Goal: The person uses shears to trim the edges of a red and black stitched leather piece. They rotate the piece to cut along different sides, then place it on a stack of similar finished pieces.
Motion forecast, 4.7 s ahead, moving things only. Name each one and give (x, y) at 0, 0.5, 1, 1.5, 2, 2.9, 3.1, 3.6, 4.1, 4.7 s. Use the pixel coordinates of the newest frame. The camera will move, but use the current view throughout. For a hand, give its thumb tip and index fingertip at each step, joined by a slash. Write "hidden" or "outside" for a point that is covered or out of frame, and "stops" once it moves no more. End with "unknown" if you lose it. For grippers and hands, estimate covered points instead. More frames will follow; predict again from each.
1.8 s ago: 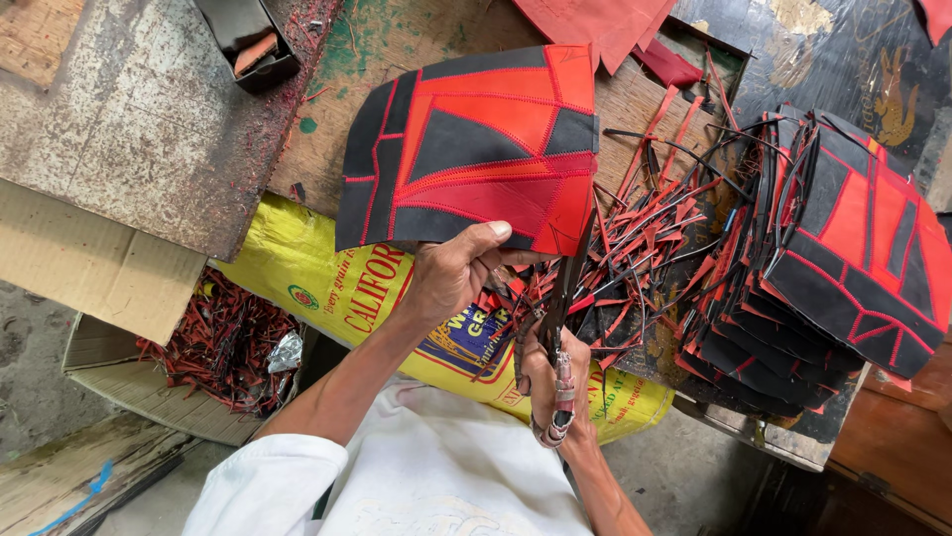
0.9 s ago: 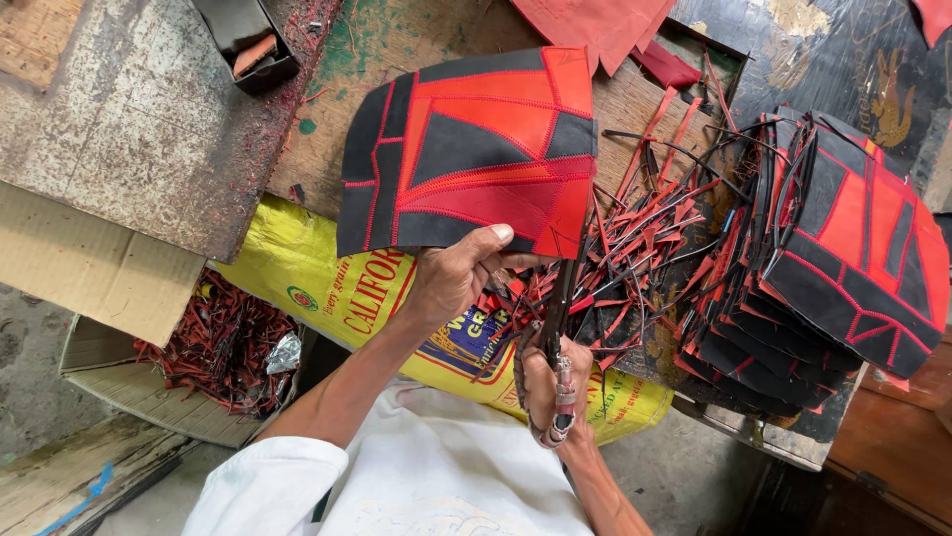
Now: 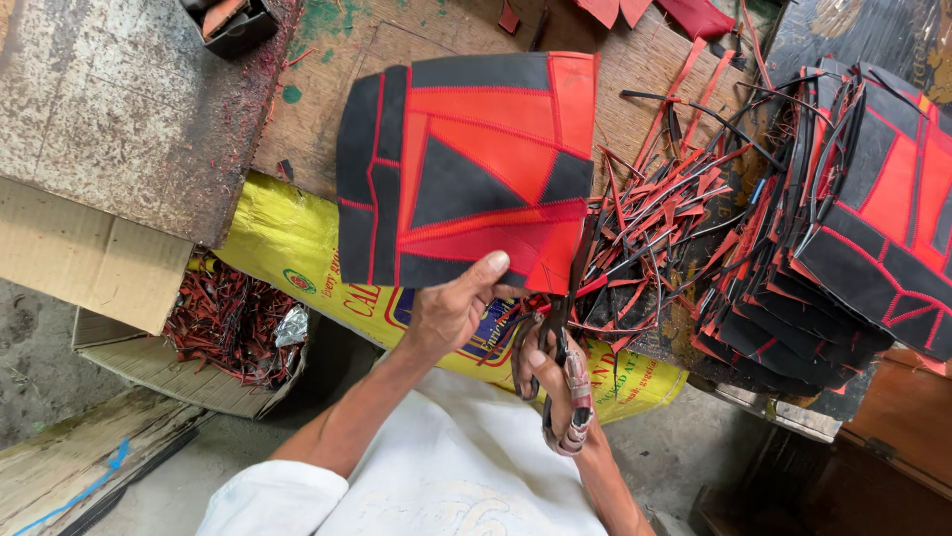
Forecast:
red and black stitched leather piece: (466, 171) (461, 214) (454, 217) (442, 227) (473, 250) (460, 242) (455, 233) (466, 251) (481, 268) (473, 220)
shears with cloth-wrapped handles: (559, 328) (550, 339) (546, 351) (538, 355) (557, 369) (556, 357) (559, 361) (561, 331) (630, 288) (607, 267)
left hand: (496, 254)/(505, 229) (490, 294)/(506, 276) (483, 297)/(495, 281) (461, 303)/(479, 298) (469, 324)/(485, 298) (463, 314)/(481, 302) (457, 311)/(475, 299) (458, 325)/(475, 301) (450, 336)/(467, 294) (469, 302)/(474, 255)
right hand: (529, 353)/(532, 360) (525, 368)/(526, 374) (514, 377)/(519, 384) (515, 384)/(518, 394) (526, 382)/(524, 390) (527, 373)/(524, 390) (529, 390)/(530, 398) (523, 354)/(517, 345) (599, 304)/(581, 314) (544, 292)/(557, 307)

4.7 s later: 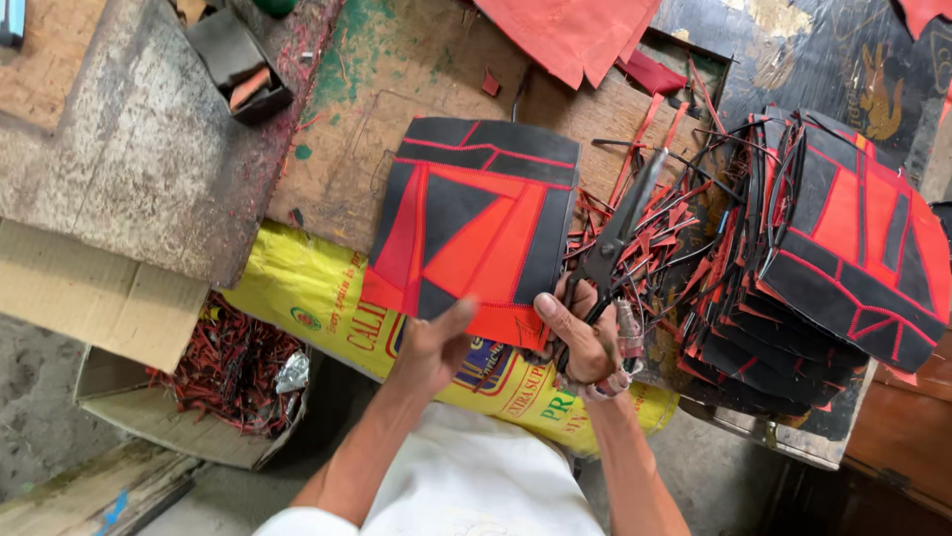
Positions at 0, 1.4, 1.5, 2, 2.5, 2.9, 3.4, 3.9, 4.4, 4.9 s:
red and black stitched leather piece: (473, 231) (440, 188) (438, 192) (429, 184) (437, 205) (472, 254) (457, 281) (461, 284) (474, 301) (479, 312)
shears with cloth-wrapped handles: (601, 271) (549, 350) (561, 360) (533, 383) (531, 357) (561, 357) (548, 377) (550, 369) (566, 355) (575, 347)
left hand: (472, 304)/(476, 264) (482, 252)/(482, 235) (454, 262)/(474, 250) (458, 277)/(477, 266) (471, 298)/(499, 293) (480, 345)/(496, 326) (474, 356)/(495, 342) (465, 355)/(482, 337) (470, 376)/(491, 362) (470, 385)/(496, 380)
right hand: (543, 297)/(557, 312) (519, 365)/(528, 401) (529, 376)/(535, 408) (516, 414)/(519, 433) (508, 385)/(511, 394) (529, 379)/(526, 383) (524, 393)/(519, 402) (521, 380)/(522, 397) (540, 375)/(529, 371) (545, 356)/(538, 359)

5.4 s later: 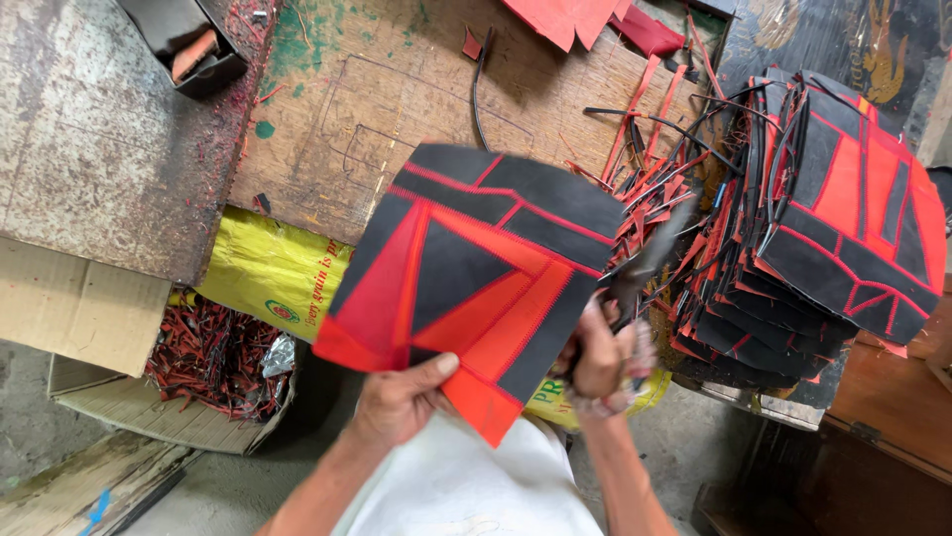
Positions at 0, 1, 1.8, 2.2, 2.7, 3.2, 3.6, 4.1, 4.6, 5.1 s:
red and black stitched leather piece: (472, 283) (410, 163) (429, 189) (426, 195) (435, 192) (436, 190) (441, 200) (442, 199) (442, 204) (447, 220)
shears with cloth-wrapped handles: (625, 290) (606, 316) (553, 360) (547, 354) (547, 337) (547, 332) (550, 334) (551, 339) (549, 345) (555, 347)
left hand: (452, 350)/(479, 340) (479, 224)/(491, 196) (489, 247)/(515, 246) (489, 247)/(503, 232) (503, 249)/(514, 238) (505, 249)/(517, 232) (511, 256)/(525, 248) (508, 255)/(519, 245) (505, 270)/(519, 267) (505, 289)/(526, 278)
right hand: (589, 298)/(585, 319) (552, 331)/(556, 361) (541, 380)/(524, 388) (533, 380)/(522, 391) (518, 357)/(523, 360) (518, 349)/(523, 358) (531, 362)/(529, 368) (531, 364)/(532, 378) (524, 363)/(529, 394) (530, 363)/(530, 377)

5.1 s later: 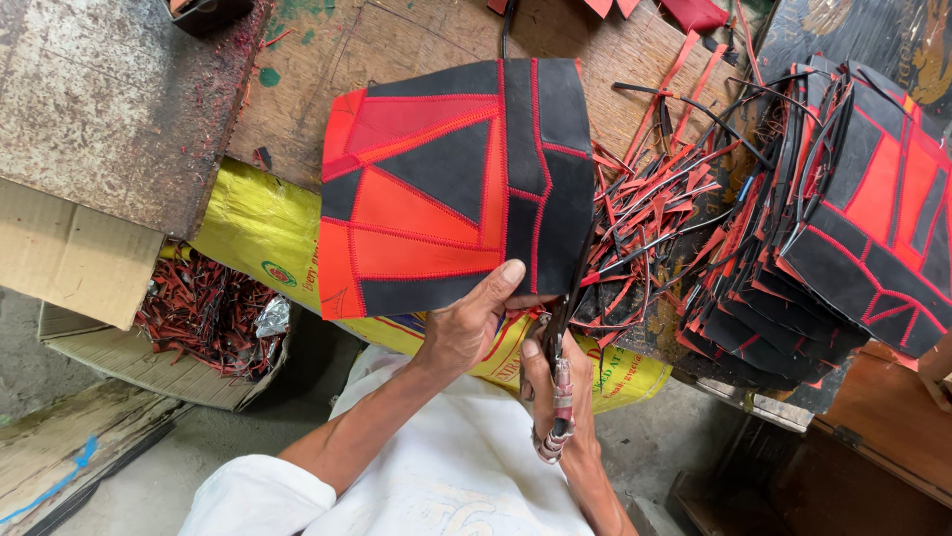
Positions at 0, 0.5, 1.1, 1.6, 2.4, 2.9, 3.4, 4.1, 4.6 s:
red and black stitched leather piece: (458, 191) (462, 198) (464, 201) (480, 196) (479, 213) (479, 211) (481, 213) (480, 216) (487, 226)
shears with cloth-wrapped handles: (558, 331) (559, 334) (555, 345) (558, 348) (571, 344) (574, 343) (574, 350) (575, 348) (584, 343)
left hand: (513, 267)/(535, 258) (511, 276)/(524, 262) (510, 276)/(519, 263) (512, 279)/(532, 266) (519, 292)/(533, 281) (517, 290)/(542, 280) (510, 300)/(526, 297) (507, 290)/(526, 272) (511, 301)/(529, 282)
right hand: (530, 344)/(530, 359) (534, 355)/(534, 363) (531, 353)/(533, 382) (531, 354)/(532, 376) (546, 343)/(542, 346) (549, 351)/(545, 359) (546, 349)/(545, 375) (547, 347)/(540, 360) (558, 348)/(552, 350)

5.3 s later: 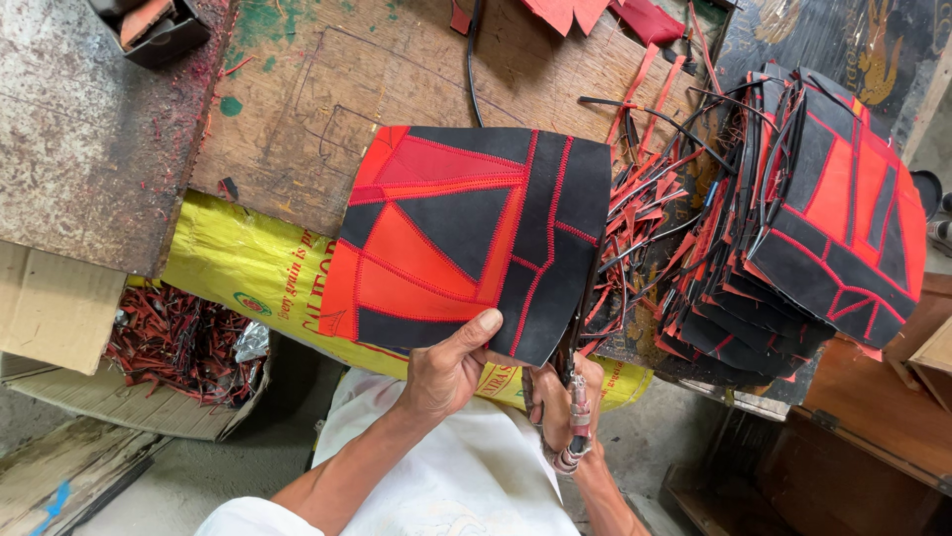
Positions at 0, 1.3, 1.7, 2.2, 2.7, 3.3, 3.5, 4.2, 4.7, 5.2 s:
red and black stitched leather piece: (469, 244) (466, 254) (464, 254) (462, 255) (457, 257) (465, 273) (465, 274) (461, 273) (444, 218) (418, 175)
shears with cloth-wrapped handles: (567, 357) (574, 352) (572, 351) (570, 349) (569, 353) (582, 351) (583, 350) (580, 347) (617, 292) (592, 297)
left hand: (487, 315)/(495, 283) (484, 329)/(494, 302) (482, 327)/(491, 298) (477, 329)/(489, 303) (473, 332)/(484, 303) (476, 346)/(489, 315) (475, 347)/(487, 313) (469, 348)/(480, 312) (458, 337)/(488, 317) (385, 147)/(372, 33)
right hand: (546, 367)/(540, 386) (547, 355)/(543, 372) (548, 361)/(546, 380) (549, 357)/(541, 373) (550, 360)/(543, 375) (559, 346)/(550, 362) (560, 350)/(552, 364) (558, 352)/(552, 369) (576, 314)/(575, 342) (572, 310)/(577, 338)

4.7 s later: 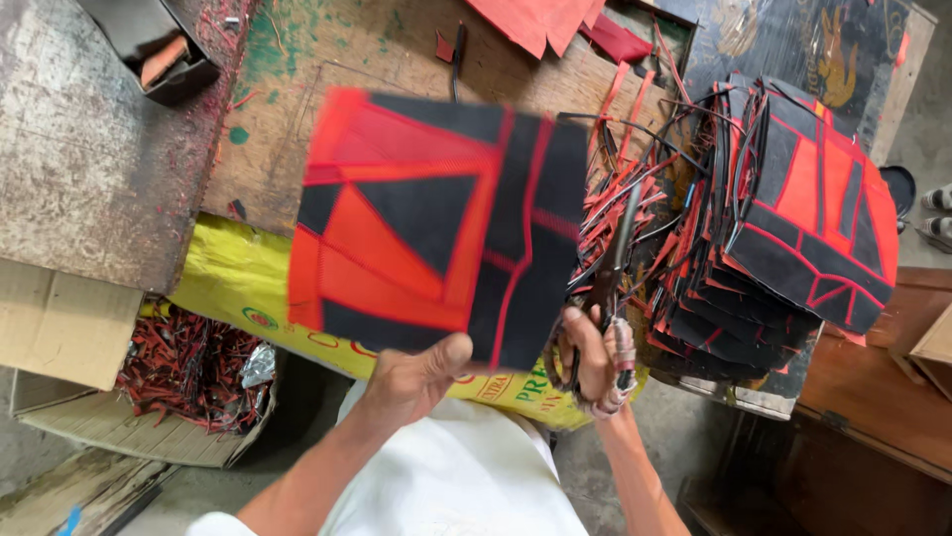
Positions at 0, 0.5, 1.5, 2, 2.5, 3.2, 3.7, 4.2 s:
red and black stitched leather piece: (439, 231) (413, 193) (432, 131) (452, 143) (454, 135) (456, 136) (461, 131) (465, 131)
shears with cloth-wrapped handles: (608, 295) (584, 301) (532, 342) (533, 319) (533, 314) (538, 310) (546, 308) (547, 313)
left hand: (456, 342)/(485, 323) (382, 168)/(365, 66) (458, 178)/(453, 146) (497, 204)/(489, 171) (507, 200)/(502, 176) (514, 206)/(507, 179) (527, 216)/(516, 209) (526, 215)/(516, 196)
right hand: (570, 318)/(571, 345) (566, 314)/(573, 341) (514, 378)/(507, 367) (501, 341)/(509, 334) (500, 331)/(513, 334) (505, 320)/(510, 336) (524, 323)/(521, 327) (529, 339)/(528, 343)

